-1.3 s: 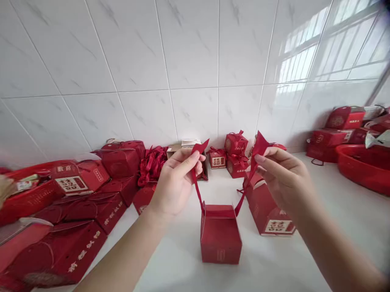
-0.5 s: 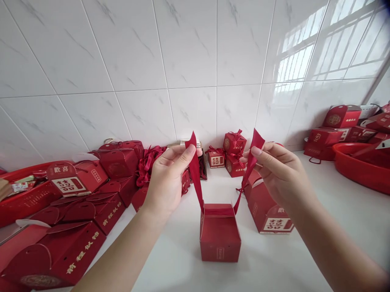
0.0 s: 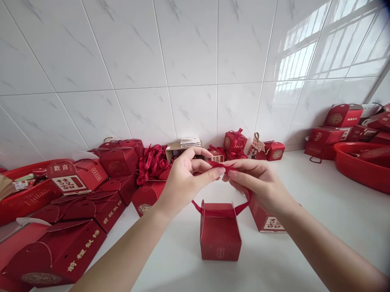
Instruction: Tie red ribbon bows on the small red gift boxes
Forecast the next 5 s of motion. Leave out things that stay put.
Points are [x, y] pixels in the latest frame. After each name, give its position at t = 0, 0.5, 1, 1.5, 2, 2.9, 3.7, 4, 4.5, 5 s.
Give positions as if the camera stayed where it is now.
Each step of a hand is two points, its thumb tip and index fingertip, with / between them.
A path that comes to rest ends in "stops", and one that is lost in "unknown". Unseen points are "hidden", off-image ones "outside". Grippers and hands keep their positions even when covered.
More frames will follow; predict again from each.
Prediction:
small red gift box: [220, 233] [220, 233] [220, 233] [218, 227] [219, 229] [216, 236] [212, 241] [212, 243] [213, 242] [209, 247]
red satin ribbon: [219, 195] [218, 186] [217, 190] [217, 214] [216, 216] [215, 228] [217, 217] [212, 217] [215, 223] [213, 226]
left hand: [225, 168]/[212, 158] [208, 174]/[207, 168] [189, 179]/[190, 174] [164, 217]/[169, 225] [211, 218]/[208, 213] [207, 236]/[199, 204] [205, 212]/[206, 192] [205, 216]/[204, 197] [200, 224]/[189, 233] [213, 221]/[213, 240]
right hand: [228, 171]/[221, 169] [234, 179]/[221, 181] [264, 180]/[261, 184] [306, 218]/[305, 215] [228, 213]/[222, 210] [237, 221]/[238, 221] [228, 223]/[226, 225] [213, 219]/[214, 230] [214, 220]/[214, 233] [211, 224]/[205, 229]

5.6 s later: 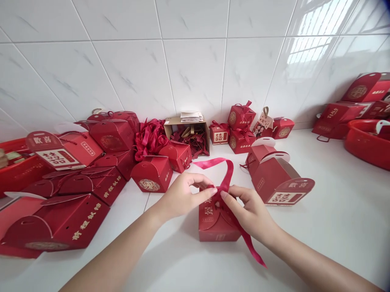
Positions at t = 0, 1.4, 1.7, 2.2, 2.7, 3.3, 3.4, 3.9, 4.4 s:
small red gift box: [219, 219] [222, 216] [220, 215] [217, 220] [219, 226] [219, 229] [219, 229] [216, 222] [216, 221]
red satin ribbon: [224, 190] [218, 195] [220, 189] [223, 205] [221, 209] [221, 217] stops
left hand: [217, 190]/[217, 194] [218, 191]/[212, 175] [217, 191]/[214, 198] [217, 206]/[217, 207] [211, 205]/[215, 206] [210, 207]/[217, 208] [210, 207]/[216, 208] [206, 198]/[208, 201] [213, 209]/[207, 212]
right hand: [221, 192]/[222, 205] [220, 198]/[221, 210] [223, 193]/[218, 200] [235, 188]/[228, 189] [234, 213]/[240, 218] [221, 203]/[215, 204] [223, 203]/[218, 204] [234, 222]/[211, 231] [232, 222]/[211, 231]

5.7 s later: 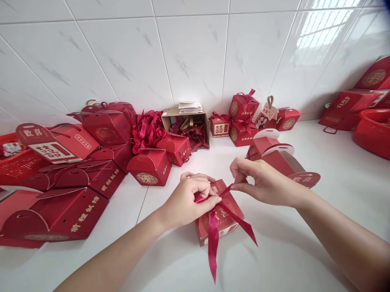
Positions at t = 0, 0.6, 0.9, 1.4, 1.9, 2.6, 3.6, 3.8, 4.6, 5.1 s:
small red gift box: [216, 215] [217, 211] [216, 212] [217, 212] [219, 217] [220, 215] [206, 209] [207, 205] [208, 201] [210, 201]
red satin ribbon: [216, 204] [219, 199] [218, 200] [218, 201] [217, 202] [217, 201] [210, 196] [211, 193] stops
left hand: [218, 198]/[196, 198] [218, 197]/[208, 200] [218, 199]/[199, 198] [218, 200]/[198, 198] [220, 198]/[195, 199] [219, 199]/[196, 200] [214, 195]/[196, 200] [212, 194]/[191, 198] [208, 192]/[206, 195] [191, 166]/[202, 170]
right hand: [236, 187]/[243, 182] [235, 197]/[228, 193] [232, 197]/[225, 195] [225, 202]/[229, 204] [217, 181]/[237, 198] [224, 173]/[243, 188] [219, 185]/[236, 199] [219, 187]/[235, 199] [218, 175]/[232, 190] [216, 208]/[205, 166]

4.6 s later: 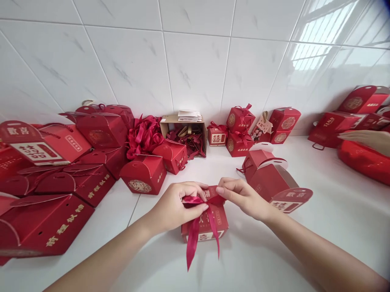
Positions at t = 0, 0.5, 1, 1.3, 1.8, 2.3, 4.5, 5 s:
small red gift box: [205, 217] [208, 216] [219, 162] [219, 145] stops
red satin ribbon: [206, 204] [212, 204] [219, 156] [217, 135] [221, 134] stops
small red gift box: [278, 187] [278, 187] [278, 187] [278, 187] [278, 187] [207, 200] [209, 214] [201, 214]
left hand: [205, 207]/[203, 209] [189, 178]/[200, 182] [183, 176]/[186, 182] [185, 179]/[188, 185] [184, 179]/[189, 185] [181, 179]/[187, 180] unknown
right hand: [216, 189]/[230, 205] [213, 225]/[203, 179] [224, 164]/[213, 153] [215, 147]/[216, 142] [261, 137]/[255, 134] [237, 207]/[227, 203] unknown

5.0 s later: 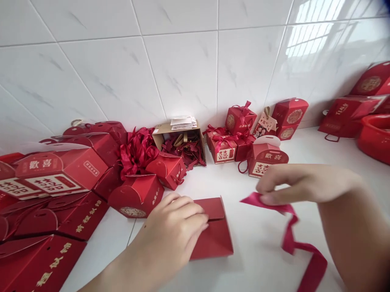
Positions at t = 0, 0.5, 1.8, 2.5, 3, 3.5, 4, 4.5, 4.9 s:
small red gift box: [208, 228] [202, 220] [206, 221] [197, 234] [202, 224] [204, 225] [203, 230] [200, 225] [199, 229]
red satin ribbon: hidden [291, 229] [278, 232] [242, 235] [216, 221] [221, 229] [232, 254] [231, 241] [230, 245]
left hand: [203, 224]/[209, 230] [199, 214]/[211, 216] [205, 212]/[214, 203] [185, 192]/[187, 190] [190, 195]/[187, 178] [190, 193]/[186, 178] [183, 198]/[192, 176] [190, 206]/[185, 175] [177, 207]/[179, 179]

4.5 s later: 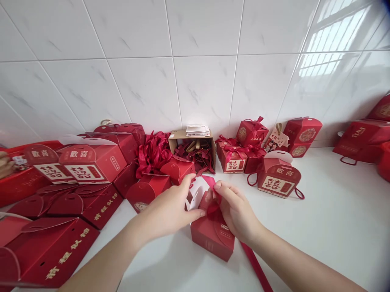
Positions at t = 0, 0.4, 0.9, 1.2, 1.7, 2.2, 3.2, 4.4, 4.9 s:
small red gift box: [212, 225] [211, 229] [214, 233] [226, 225] [228, 221] [230, 222] [227, 218] stops
red satin ribbon: [243, 243] [241, 247] [242, 250] [247, 255] [217, 203] [211, 194] [227, 200] [231, 210] [230, 205]
left hand: [203, 207]/[198, 178] [192, 205]/[193, 181] [200, 205]/[200, 186] [203, 199]/[198, 212] [189, 195]/[198, 189] [204, 181]/[196, 198] [172, 160]/[179, 169] [221, 209]/[197, 209] [208, 195]/[201, 196]
right hand: [214, 184]/[214, 200] [204, 197]/[212, 210] [203, 204]/[213, 213] [209, 201]/[220, 211] [217, 182]/[217, 185] [220, 178]/[215, 179] [248, 186]/[247, 191] [248, 211]/[263, 219] [251, 205]/[256, 214]

